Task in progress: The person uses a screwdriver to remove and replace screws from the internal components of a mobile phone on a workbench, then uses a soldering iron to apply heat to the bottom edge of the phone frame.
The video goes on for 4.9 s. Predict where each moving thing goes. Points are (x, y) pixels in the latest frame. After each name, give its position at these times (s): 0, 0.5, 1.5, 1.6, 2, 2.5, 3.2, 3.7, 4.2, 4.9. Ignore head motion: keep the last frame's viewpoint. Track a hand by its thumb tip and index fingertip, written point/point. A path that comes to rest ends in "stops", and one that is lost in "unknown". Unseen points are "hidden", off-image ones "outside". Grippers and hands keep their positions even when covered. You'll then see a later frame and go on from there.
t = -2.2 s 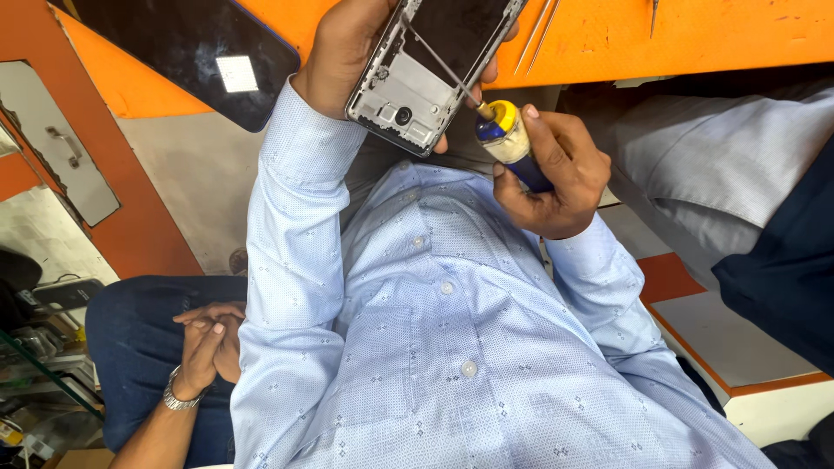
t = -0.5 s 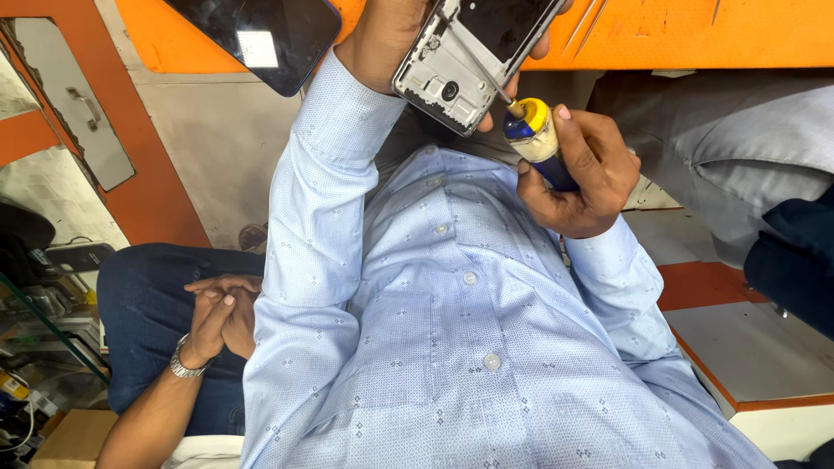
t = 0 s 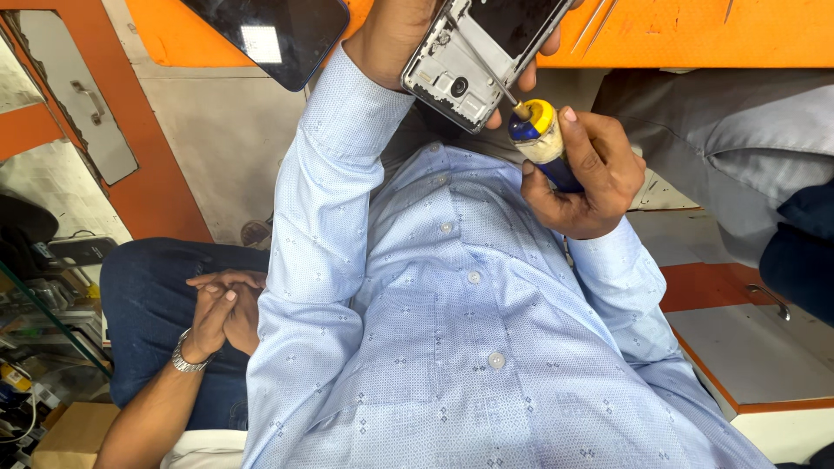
blue and yellow rotary tool with metal shaft: (541, 139) (538, 143) (534, 145) (535, 144) (534, 147) (529, 151) stops
right hand: (532, 158)/(564, 109) (527, 160)/(561, 113) (525, 162)/(554, 115) (526, 162)/(555, 116) (523, 164)/(555, 118) (519, 169)/(550, 123) stops

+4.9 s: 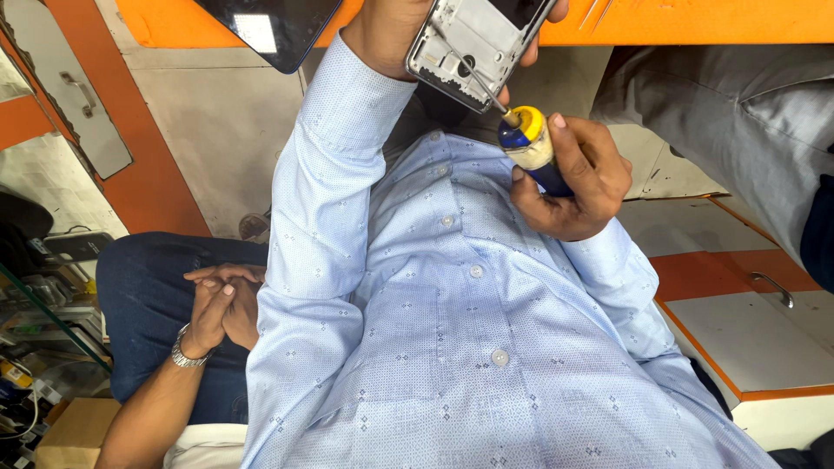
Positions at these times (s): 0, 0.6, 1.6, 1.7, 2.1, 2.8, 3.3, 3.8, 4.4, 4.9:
blue and yellow rotary tool with metal shaft: (529, 145) (533, 143) (625, 203) (623, 244) (584, 266) (668, 184) (568, 82) (555, 70) stops
opened phone frame: (481, 33) (476, 32) outside outside outside outside outside outside outside outside
left hand: (234, 284)/(257, 278) (236, 286)/(260, 277) (534, 168)/(570, 122) (507, 199)/(526, 174) (446, 218)/(439, 219) (369, 103)/(273, 42) (465, 77)/outside (454, 62)/outside (455, 65)/outside (443, 58)/outside
right hand: (521, 164)/(552, 115) (525, 161)/(558, 112) (632, 238)/(637, 158) (629, 281)/(621, 203) (592, 315)/(568, 238) (650, 221)/(648, 153) (559, 114)/(594, 43) (548, 107)/(581, 37) stops

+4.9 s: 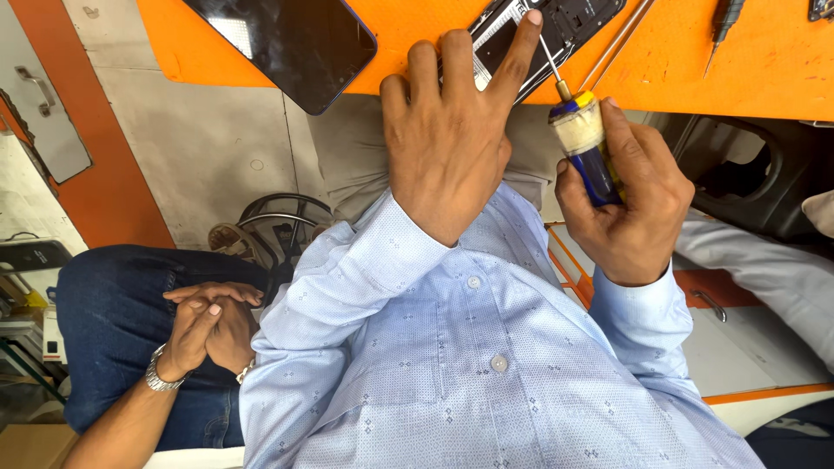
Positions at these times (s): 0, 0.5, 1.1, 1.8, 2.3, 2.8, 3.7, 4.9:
opened phone frame: (540, 29) (536, 29) (532, 33) (528, 43) (527, 47) (542, 32) (543, 37) (549, 36)
left hand: (468, 107)/(527, 17) (471, 110)/(531, 15) (470, 104)/(528, 13) (455, 106)/(525, 11) (463, 105)/(524, 6) (476, 108)/outside (477, 114)/(534, 9) (482, 118)/(543, 16)

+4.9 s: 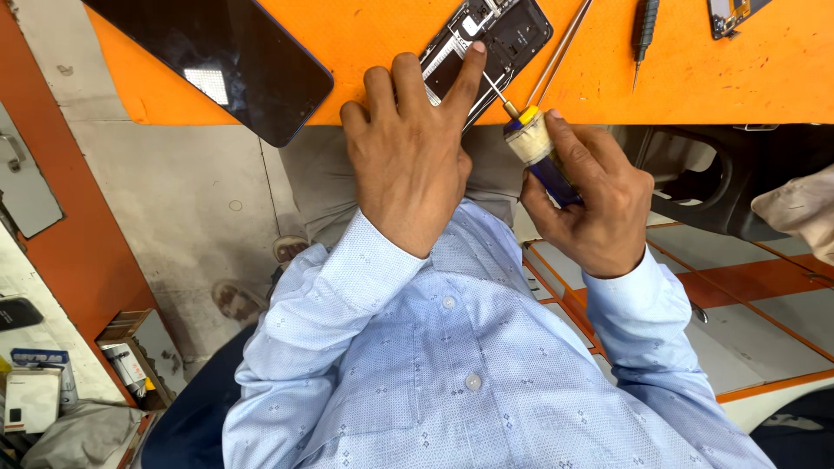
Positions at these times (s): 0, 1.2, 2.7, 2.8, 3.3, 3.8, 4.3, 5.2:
blue and yellow rotary tool with metal shaft: (533, 145) (532, 142) (529, 142) (529, 142) (525, 140) (523, 139) (521, 143) (516, 151)
opened phone frame: (483, 60) (489, 57) (476, 61) (476, 61) (473, 62) (473, 63) (472, 66) (469, 76)
left hand: (436, 137)/(475, 43) (440, 132)/(472, 34) (440, 120)/(475, 32) (443, 121)/(474, 33) (444, 122)/(470, 35) (447, 128)/(465, 40) (455, 129)/(463, 46) (431, 161)/(452, 79)
right hand: (535, 175)/(548, 113) (531, 167)/(550, 116) (530, 165)/(547, 115) (529, 164)/(547, 116) (529, 163)/(542, 113) (525, 162)/(543, 114) (524, 168)/(539, 117) (520, 174)/(534, 125)

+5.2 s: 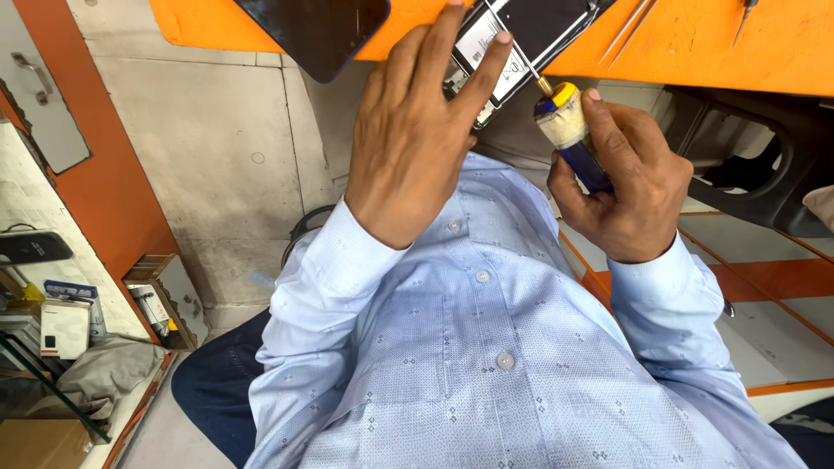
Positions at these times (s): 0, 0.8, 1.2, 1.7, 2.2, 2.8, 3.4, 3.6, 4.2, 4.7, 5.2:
blue and yellow rotary tool with metal shaft: (564, 125) (551, 133) (547, 137) (542, 143) (535, 146) (530, 156) (526, 160) (525, 161) (522, 166) (522, 167) (516, 165)
opened phone frame: (524, 34) (513, 43) (512, 44) (516, 46) (512, 50) (510, 47) (504, 44) (502, 45) (498, 48) (498, 51) (500, 55)
left hand: (468, 130)/(506, 35) (479, 135)/(503, 35) (480, 131)/(489, 46) (490, 128)/(487, 56) (481, 126)/(482, 58) (487, 123)/(476, 58) (480, 123)/(413, 64) (445, 85)/(447, 58) (441, 80)/(443, 63) stops
right hand: (564, 152)/(590, 96) (552, 158)/(574, 107) (547, 162)/(568, 112) (542, 165)/(561, 113) (535, 169)/(552, 118) (530, 180)/(545, 128) (527, 181)/(540, 129) (523, 181)/(539, 130) (522, 187)/(537, 138) (519, 186)/(538, 140) (513, 185)/(532, 136)

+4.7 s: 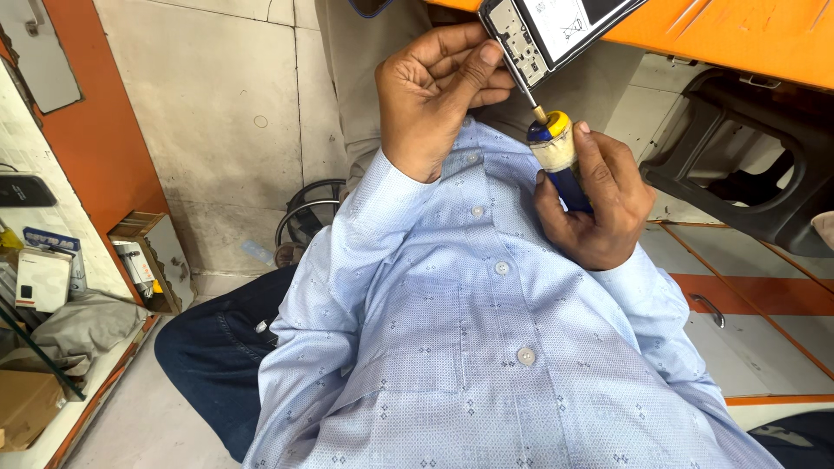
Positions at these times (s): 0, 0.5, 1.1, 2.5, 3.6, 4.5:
blue and yellow rotary tool with metal shaft: (555, 152) (550, 148) (556, 156) (567, 177) (532, 246) (464, 178)
opened phone frame: (556, 20) (558, 23) (558, 20) (540, 13) stops
left hand: (490, 51)/(492, 30) (490, 52)/(492, 35) (490, 49)/(492, 29) (463, 33)/(474, 12) (398, 195)/(405, 184) (483, 154)/(494, 90)
right hand: (546, 172)/(579, 123) (541, 171)/(575, 118) (547, 176)/(581, 125) (548, 195)/(590, 147) (540, 287)/(540, 217) outside

